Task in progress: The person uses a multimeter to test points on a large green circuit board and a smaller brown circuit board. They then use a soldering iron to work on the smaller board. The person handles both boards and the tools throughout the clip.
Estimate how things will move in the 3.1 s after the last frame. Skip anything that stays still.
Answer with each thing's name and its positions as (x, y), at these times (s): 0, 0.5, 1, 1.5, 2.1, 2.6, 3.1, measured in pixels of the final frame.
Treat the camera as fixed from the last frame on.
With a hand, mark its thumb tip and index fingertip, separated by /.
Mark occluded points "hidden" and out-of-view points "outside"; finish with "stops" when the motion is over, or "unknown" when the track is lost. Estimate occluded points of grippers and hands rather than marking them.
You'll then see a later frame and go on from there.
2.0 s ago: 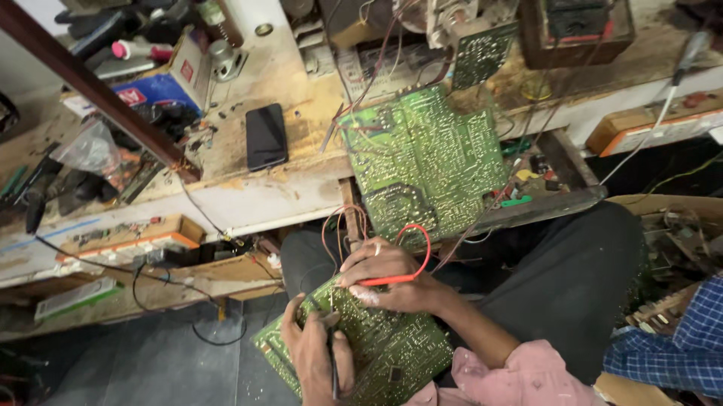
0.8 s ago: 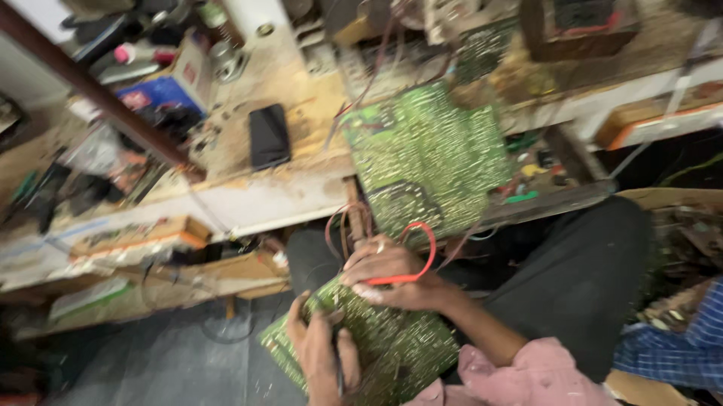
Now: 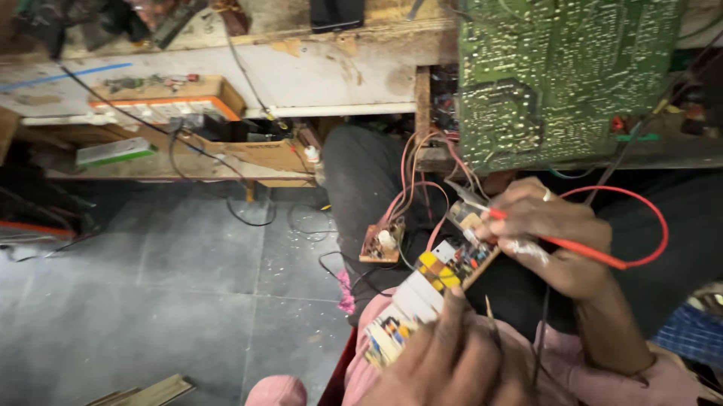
smaller brown circuit board with green underside: (435, 282) (471, 316) (476, 323) (463, 315) (461, 306) (479, 316) (483, 319)
red multimeter probe: (559, 240) (608, 258) (632, 259) (614, 256) (608, 251) (639, 247) (637, 242)
black multimeter probe: (495, 333) (535, 349) (535, 349) (535, 349) (535, 349) (535, 349) hidden
left hand: (485, 345)/(488, 341) (484, 284)/(495, 265) (504, 300)/(530, 287) (517, 272)/(518, 264) (526, 275)/(532, 265) (553, 283)/(556, 271) (560, 280)/(559, 274)
right hand: (499, 242)/(495, 224) (561, 271)/(565, 248) (576, 272)/(580, 247) (561, 270)/(565, 245) (551, 263)/(554, 240) (592, 263)/(597, 237) (595, 260)/(595, 231)

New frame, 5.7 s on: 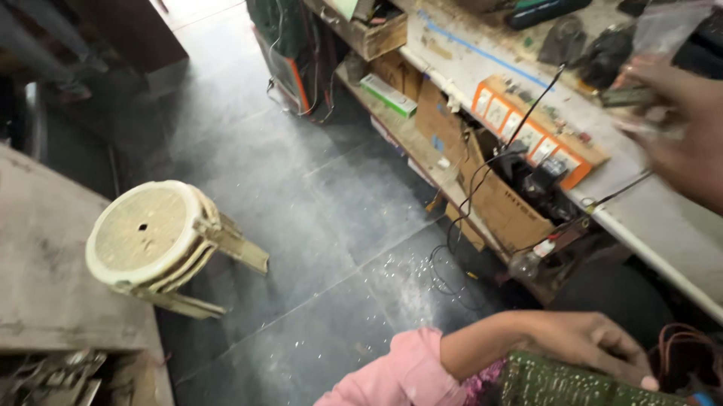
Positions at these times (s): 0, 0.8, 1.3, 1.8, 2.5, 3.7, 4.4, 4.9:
smaller brown circuit board with green underside: (587, 389) (568, 379) (559, 374) outside outside outside outside outside
soldering iron with black handle: (587, 62) hidden hidden outside outside outside outside outside
right hand: (607, 134)/(607, 74) (481, 191)/(481, 152) (553, 295)/(574, 269) outside outside outside outside outside

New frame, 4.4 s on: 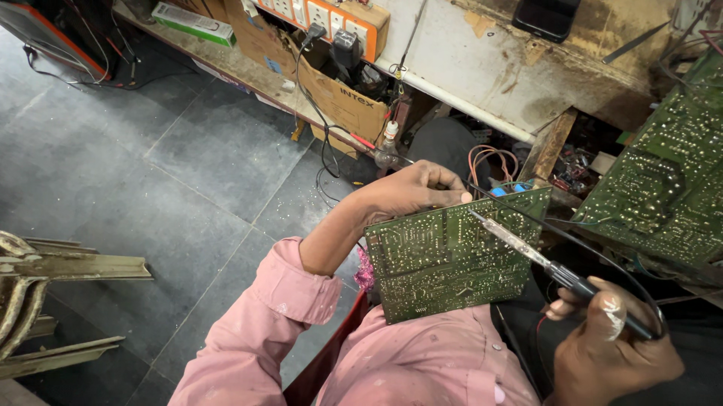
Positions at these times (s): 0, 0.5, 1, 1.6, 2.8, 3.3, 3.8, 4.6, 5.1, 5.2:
right hand: (603, 289)/(587, 284) (622, 287)/(600, 288) (621, 286)/(603, 281) (623, 282)/(604, 279) (606, 290)/(599, 283) (622, 287)/(603, 286) (620, 288)/(602, 285) (610, 287)/(584, 281) stops

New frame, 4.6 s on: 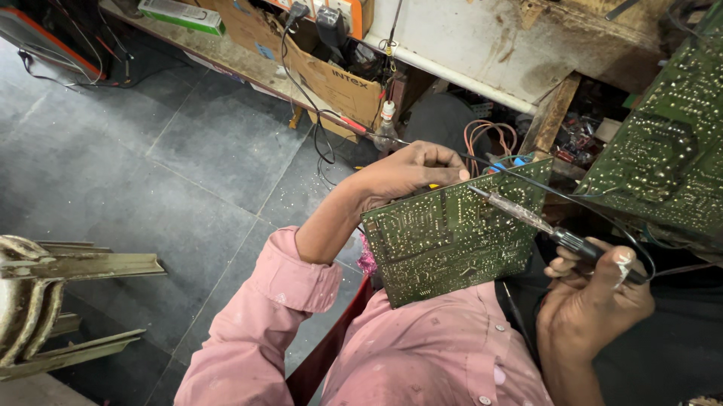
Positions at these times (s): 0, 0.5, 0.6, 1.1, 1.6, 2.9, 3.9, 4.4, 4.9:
smaller brown circuit board with green underside: (454, 233) (452, 235) (453, 235) (453, 234) (453, 235) (454, 236) (457, 238) (441, 226) (451, 225)
soldering iron with black handle: (558, 235) (558, 234) (559, 235) (561, 236) (561, 238) (563, 235) (567, 221) (598, 244) (572, 64)
left hand: (467, 179)/(463, 188) (468, 176)/(462, 184) (467, 172)/(460, 179) (468, 174)/(460, 183) (469, 175)/(460, 185) (471, 176)/(463, 185) (472, 176)/(468, 191) (420, 156)/(432, 167) (428, 159)/(437, 172)
right hand: (613, 258)/(586, 253) (618, 255)/(591, 251) (616, 257)/(591, 255) (620, 260)/(590, 255) (625, 260)/(592, 260) (634, 251)/(598, 259) (644, 216)/(608, 231) (654, 248)/(641, 239) (549, 108)/(552, 65)

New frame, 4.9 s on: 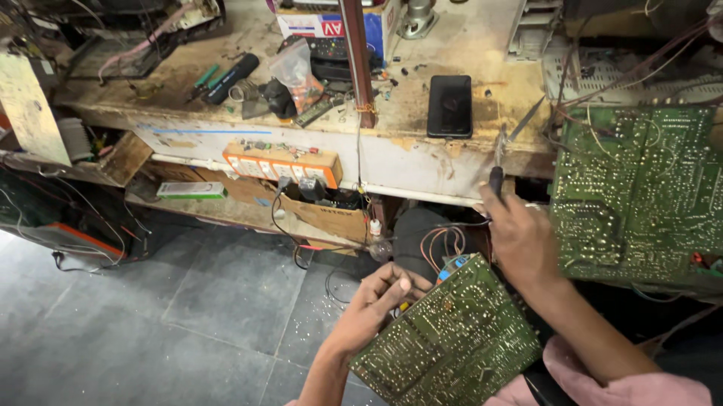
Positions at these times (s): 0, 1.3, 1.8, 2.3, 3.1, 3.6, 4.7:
smaller brown circuit board with green underside: (450, 336) hidden hidden (427, 363) (453, 369) outside (415, 398)
soldering iron with black handle: (497, 175) hidden hidden hidden (230, 107) (230, 107) hidden

